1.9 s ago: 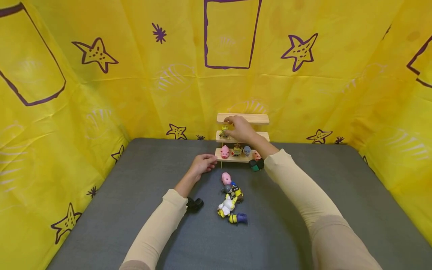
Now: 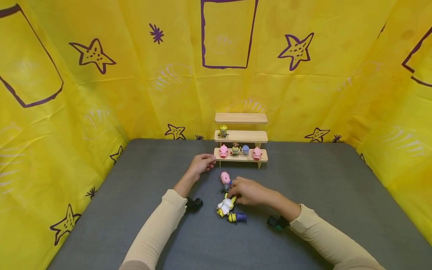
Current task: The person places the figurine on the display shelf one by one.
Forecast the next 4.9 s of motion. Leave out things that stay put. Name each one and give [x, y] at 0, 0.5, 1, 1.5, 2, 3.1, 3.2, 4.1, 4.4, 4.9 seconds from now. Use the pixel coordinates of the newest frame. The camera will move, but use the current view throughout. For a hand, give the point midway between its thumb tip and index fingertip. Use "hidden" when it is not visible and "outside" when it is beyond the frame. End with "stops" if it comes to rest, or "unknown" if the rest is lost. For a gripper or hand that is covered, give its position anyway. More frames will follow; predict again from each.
white-eared yellow figurine: [226, 205] [221, 209] [219, 209] [216, 210] [216, 209] [227, 181] [228, 176] [238, 135] [236, 126] [237, 125]
right hand: [230, 202] [223, 204] [221, 204] [221, 209] [218, 208] [230, 177] [232, 171] [242, 129] [241, 121] [241, 119]

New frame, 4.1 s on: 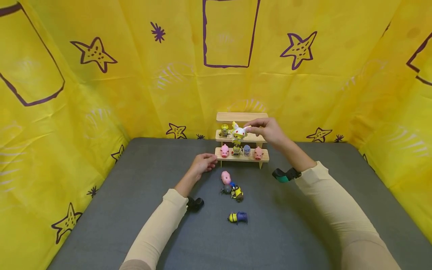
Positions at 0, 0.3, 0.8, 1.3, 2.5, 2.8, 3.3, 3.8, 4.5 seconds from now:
white-eared yellow figurine: [239, 134] [237, 126] stops
right hand: [243, 128] [243, 120] [243, 119] [239, 122] [251, 118] [249, 133] [240, 164] [235, 186] [235, 197]

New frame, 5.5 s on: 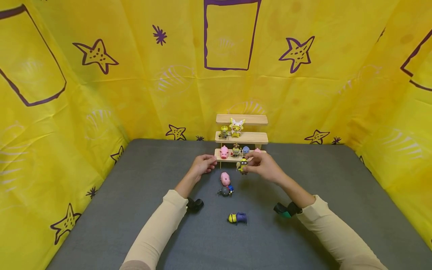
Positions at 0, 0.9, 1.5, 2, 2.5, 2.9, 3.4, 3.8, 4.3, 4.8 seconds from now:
yellow and brown minion figurine: [243, 166] [252, 128] stops
right hand: [242, 166] [250, 126] [249, 129] [251, 130] [257, 127] [246, 148] [226, 186] [224, 196] [222, 195] [223, 191]

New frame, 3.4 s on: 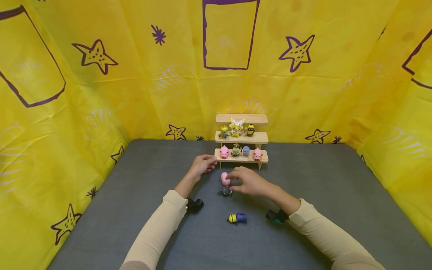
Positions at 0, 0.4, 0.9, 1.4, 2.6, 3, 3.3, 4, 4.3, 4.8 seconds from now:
gray and blue figurine: [225, 191] [226, 192] [225, 193] [228, 188] [261, 132] stops
right hand: [226, 186] [224, 196] [222, 195] [223, 191] [260, 130] [263, 129] [263, 129] [272, 126] [271, 133] [242, 165]

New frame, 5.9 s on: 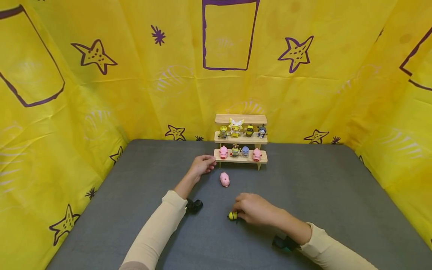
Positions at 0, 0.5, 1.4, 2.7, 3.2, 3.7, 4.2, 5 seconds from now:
yellow and blue minion figurine: [236, 216] [235, 210] [234, 208] [241, 165] [242, 140] [242, 123] [235, 114] [225, 111]
right hand: [233, 217] [234, 214] [235, 212] [240, 168] [240, 142] [240, 125] [232, 115] [222, 111]

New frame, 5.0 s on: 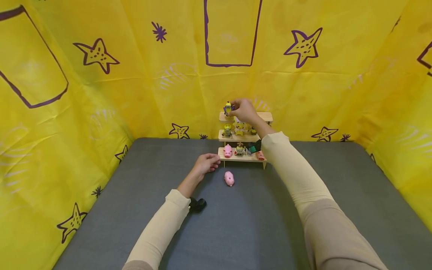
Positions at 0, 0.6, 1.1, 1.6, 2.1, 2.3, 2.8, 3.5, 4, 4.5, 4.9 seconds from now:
pink pig figurine: [229, 178] [229, 178] [229, 178] [229, 178] [229, 178] [229, 178] [229, 178] [225, 186] [230, 194] [238, 198] [242, 197]
right hand: [226, 109] [227, 110] [227, 109] [236, 103] [235, 147] [235, 165] [231, 179] [220, 185] [225, 198] [233, 201] [240, 203]

